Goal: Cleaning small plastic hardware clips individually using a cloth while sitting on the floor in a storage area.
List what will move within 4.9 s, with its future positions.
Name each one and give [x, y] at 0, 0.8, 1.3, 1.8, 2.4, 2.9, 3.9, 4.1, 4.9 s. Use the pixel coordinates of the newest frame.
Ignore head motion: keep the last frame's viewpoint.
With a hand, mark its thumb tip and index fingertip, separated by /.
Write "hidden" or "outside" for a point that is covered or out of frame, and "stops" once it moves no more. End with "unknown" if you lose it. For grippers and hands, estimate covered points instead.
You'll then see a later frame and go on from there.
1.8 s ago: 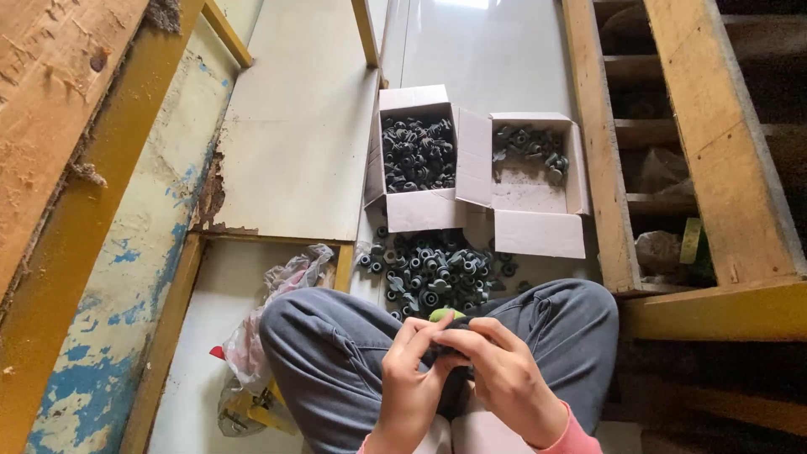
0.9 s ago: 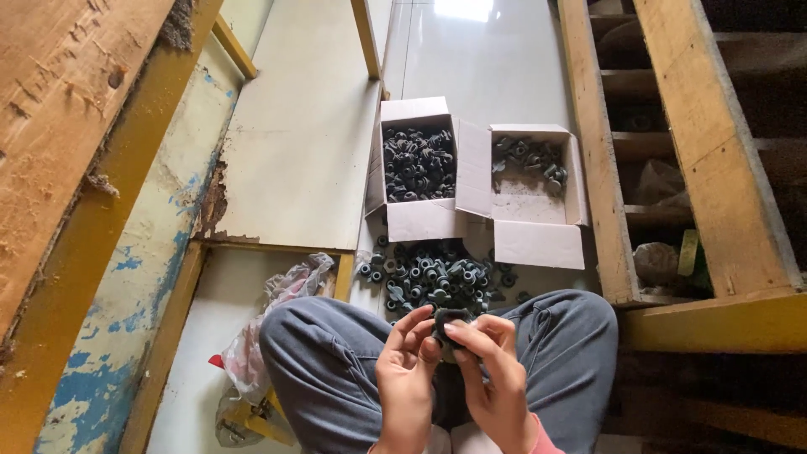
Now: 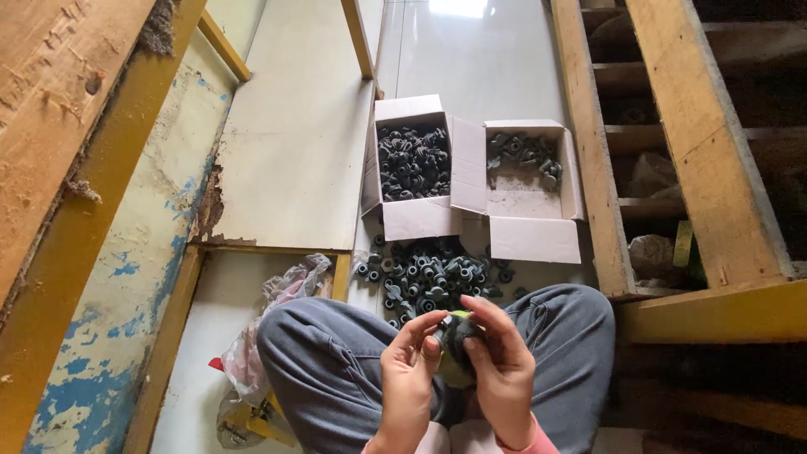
green and black cloth: [459, 346] [460, 324] [461, 337] [456, 341] [470, 323] [452, 340] [455, 354] [463, 338] [450, 327]
grey plastic clip: [440, 333] [456, 325] [485, 323] [468, 319] [452, 337] [450, 361] [447, 339] [446, 346] hidden
left hand: [440, 337]/[446, 317] [456, 348]/[455, 301] [459, 362]/[451, 355] [443, 346]/[454, 328] [447, 340]/[440, 320] [443, 353]/[439, 341] [433, 348]/[441, 334] [460, 364]/[447, 322] [453, 358]/[446, 336]
right hand: [467, 347]/[474, 305] [458, 350]/[453, 323] [482, 342]/[488, 326] [473, 342]/[475, 320] [494, 341]/[487, 328] [463, 359]/[461, 347] [469, 344]/[467, 333] [475, 340]/[472, 332] [461, 346]/[454, 326]

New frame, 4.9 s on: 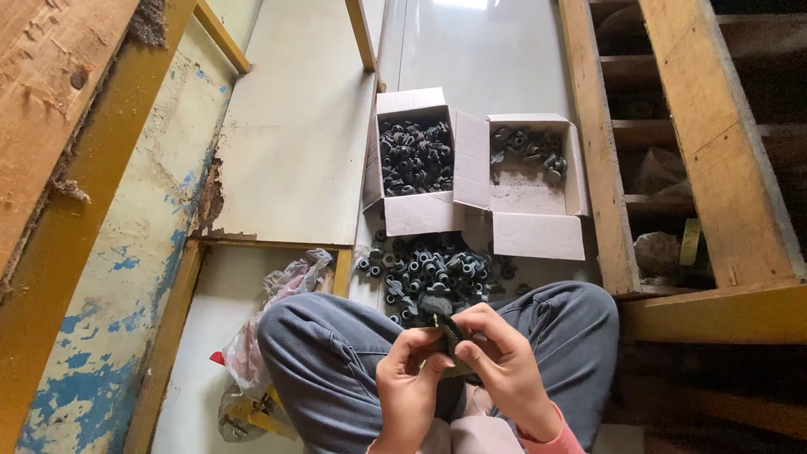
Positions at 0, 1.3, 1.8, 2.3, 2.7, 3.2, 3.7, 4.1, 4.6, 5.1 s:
green and black cloth: [445, 328] [454, 340] [453, 331] [447, 318] [460, 329] [471, 330] [452, 331] [456, 330] [449, 325] [447, 344]
grey plastic clip: hidden [436, 324] [445, 336] [445, 337] [445, 338] [438, 330] [450, 350] [453, 352] [437, 342] [447, 351]
left hand: [449, 359]/[442, 337] [446, 345]/[431, 332] [446, 349]/[438, 319] [444, 351]/[434, 323] [450, 353]/[440, 325] [442, 350]/[429, 323] [450, 361]/[449, 322] [460, 370]/[447, 326] [452, 367]/[426, 323] [456, 371]/[448, 336]
right hand: [456, 348]/[449, 327] [460, 355]/[454, 336] [454, 348]/[457, 347] [453, 356]/[448, 338] [464, 358]/[462, 348] [492, 342]/[487, 320] [462, 354]/[459, 347] [467, 349]/[465, 344] [462, 362]/[456, 344] [460, 360]/[467, 355]

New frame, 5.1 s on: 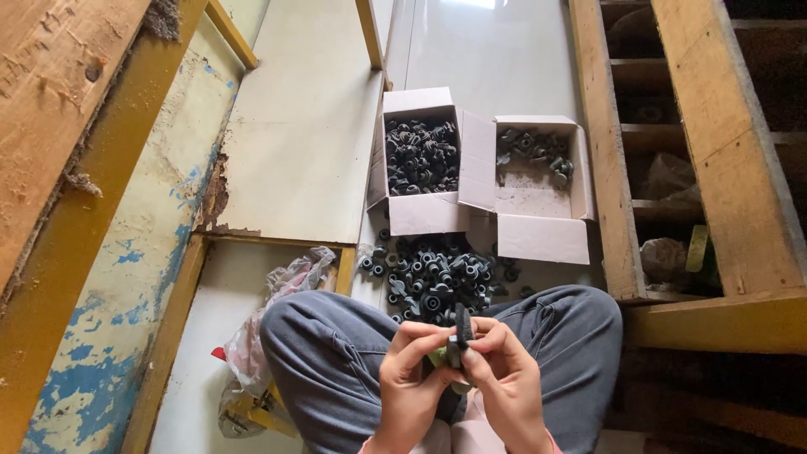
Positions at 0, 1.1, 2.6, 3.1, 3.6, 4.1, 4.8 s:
green and black cloth: [454, 343] [457, 321] [492, 238] [492, 238] [492, 238] [492, 238] [483, 295]
grey plastic clip: [454, 351] [448, 306] hidden hidden hidden hidden hidden
grey plastic clip: hidden hidden hidden [542, 183] [540, 172] [490, 216] [448, 293]
left hand: [462, 371]/[455, 336] [442, 309]/[443, 294] [516, 202]/[521, 195] [539, 181]/[534, 180] [541, 176]/[536, 175] [480, 223]/[485, 225] [440, 297]/[451, 281]
right hand: [466, 359]/[474, 355] [470, 318]/[463, 295] [549, 212]/[553, 202] [542, 207]/[549, 200] [543, 194]/[544, 179] [507, 241]/[497, 220] [513, 303]/[507, 302]

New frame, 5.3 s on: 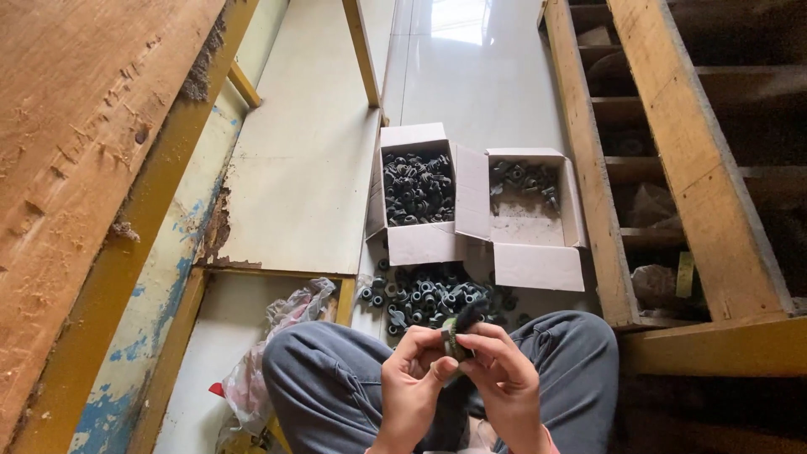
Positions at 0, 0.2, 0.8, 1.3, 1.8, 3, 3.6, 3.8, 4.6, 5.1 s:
green and black cloth: [462, 330] [456, 357] [467, 333] [460, 343] [487, 356] [459, 349] [478, 356] [487, 364] [474, 348] [474, 350]
grey plastic clip: [449, 342] [450, 347] [452, 346] [455, 355] [459, 365] hidden [475, 364] [466, 363] [460, 368] [459, 374]
left hand: [457, 362]/[450, 339] [463, 369]/[453, 348] [457, 364]/[459, 348] [456, 371]/[457, 355] [450, 374]/[467, 351] [467, 374]/[453, 357] [484, 387]/[472, 357] [463, 375]/[465, 346] [455, 369]/[455, 361] [455, 370]/[451, 371]
right hand: [461, 370]/[459, 344] [462, 363]/[465, 355] [475, 377]/[475, 363] [470, 377]/[472, 350] [518, 358]/[512, 358] [466, 379]/[468, 364] [492, 362]/[496, 355] [503, 359]/[503, 350] [492, 366]/[499, 349] [487, 379]/[494, 365]

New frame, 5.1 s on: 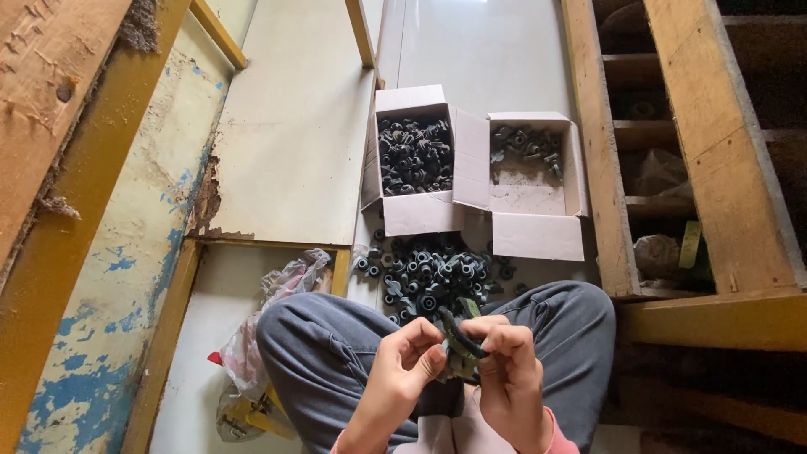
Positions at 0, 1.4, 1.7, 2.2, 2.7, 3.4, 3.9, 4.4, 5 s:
green and black cloth: [463, 335] [464, 325] [455, 331] [457, 323] [448, 324] [447, 327] [458, 331] [441, 327] [440, 325]
grey plastic clip: [450, 357] [445, 339] [443, 341] [444, 337] [436, 332] [430, 337] [435, 328] [428, 338] [433, 338]
left hand: [446, 353]/[442, 353] [459, 356]/[448, 344] [455, 358]/[442, 351] [456, 354]/[442, 343] [450, 351]/[437, 321] [446, 350]/[436, 320] [447, 348]/[428, 324] [443, 354]/[433, 319] [445, 357]/[436, 323]
right hand: [479, 362]/[486, 349] [479, 343]/[490, 334] [473, 343]/[482, 335] [482, 339]/[486, 324] [472, 336]/[477, 323] [465, 340]/[475, 335] [472, 344]/[484, 331] [460, 343]/[464, 341] [460, 338]/[459, 332]

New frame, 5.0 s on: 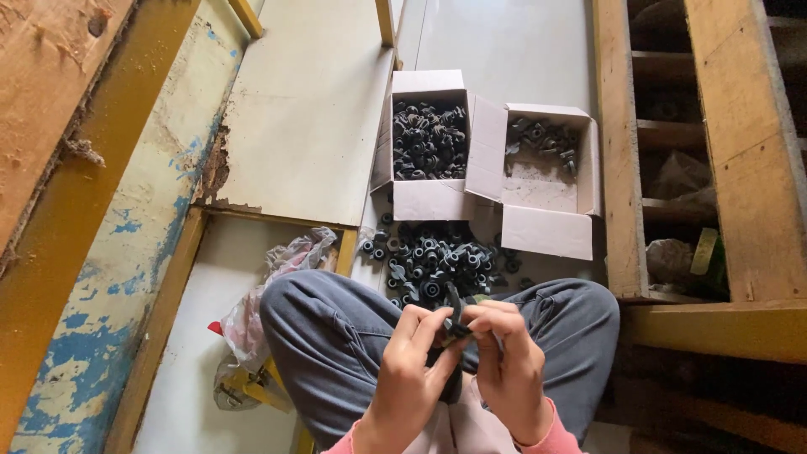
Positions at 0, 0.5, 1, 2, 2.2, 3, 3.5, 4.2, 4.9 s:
green and black cloth: [456, 315] [473, 319] [465, 323] [461, 316] [465, 315] [453, 303] [483, 311] [454, 317] [482, 341]
grey plastic clip: [449, 328] [455, 326] [452, 321] [461, 325] [459, 322] [458, 325] [460, 335] [475, 338] [470, 328]
left hand: [459, 348]/[453, 312] [465, 347]/[455, 313] [461, 339]/[443, 315] [472, 346]/[456, 317] [466, 341]/[455, 311] [467, 342]/[451, 316] [466, 355]/[442, 330] [464, 347]/[463, 315] [464, 346]/[470, 305]
right hand: [476, 330]/[476, 324] [492, 329]/[499, 316] [487, 334]/[493, 320] [488, 334]/[496, 318] [493, 333]/[504, 325] [473, 325]/[470, 306] [524, 313]/[520, 301] [476, 348]/[481, 311] [481, 347]/[501, 341]

